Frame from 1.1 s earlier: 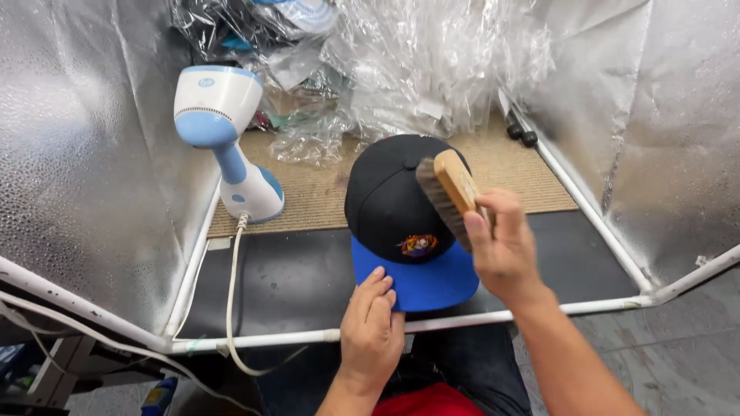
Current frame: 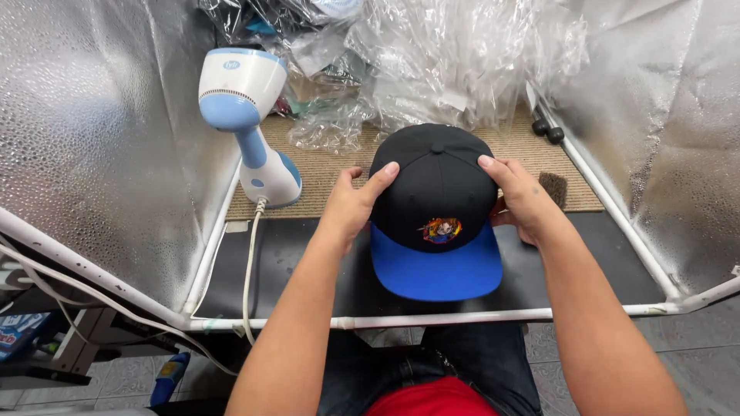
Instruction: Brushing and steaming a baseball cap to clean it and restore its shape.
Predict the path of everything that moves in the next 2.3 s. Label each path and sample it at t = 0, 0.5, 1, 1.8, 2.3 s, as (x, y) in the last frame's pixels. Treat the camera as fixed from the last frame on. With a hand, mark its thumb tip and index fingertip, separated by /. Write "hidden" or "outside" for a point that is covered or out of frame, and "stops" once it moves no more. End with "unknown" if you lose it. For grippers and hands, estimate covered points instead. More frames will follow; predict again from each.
black baseball cap with blue brim: (435, 213) (435, 213) (436, 207) (439, 212) (459, 244)
left hand: (394, 169)/(361, 171) (398, 148)/(375, 161) (397, 153)/(368, 138) (429, 170)/(420, 160) (402, 184)/(406, 179)
right hand: (481, 158)/(484, 167) (465, 139)/(472, 152) (457, 149)/(470, 118) (457, 127)/(465, 114) (489, 129)/(469, 152)

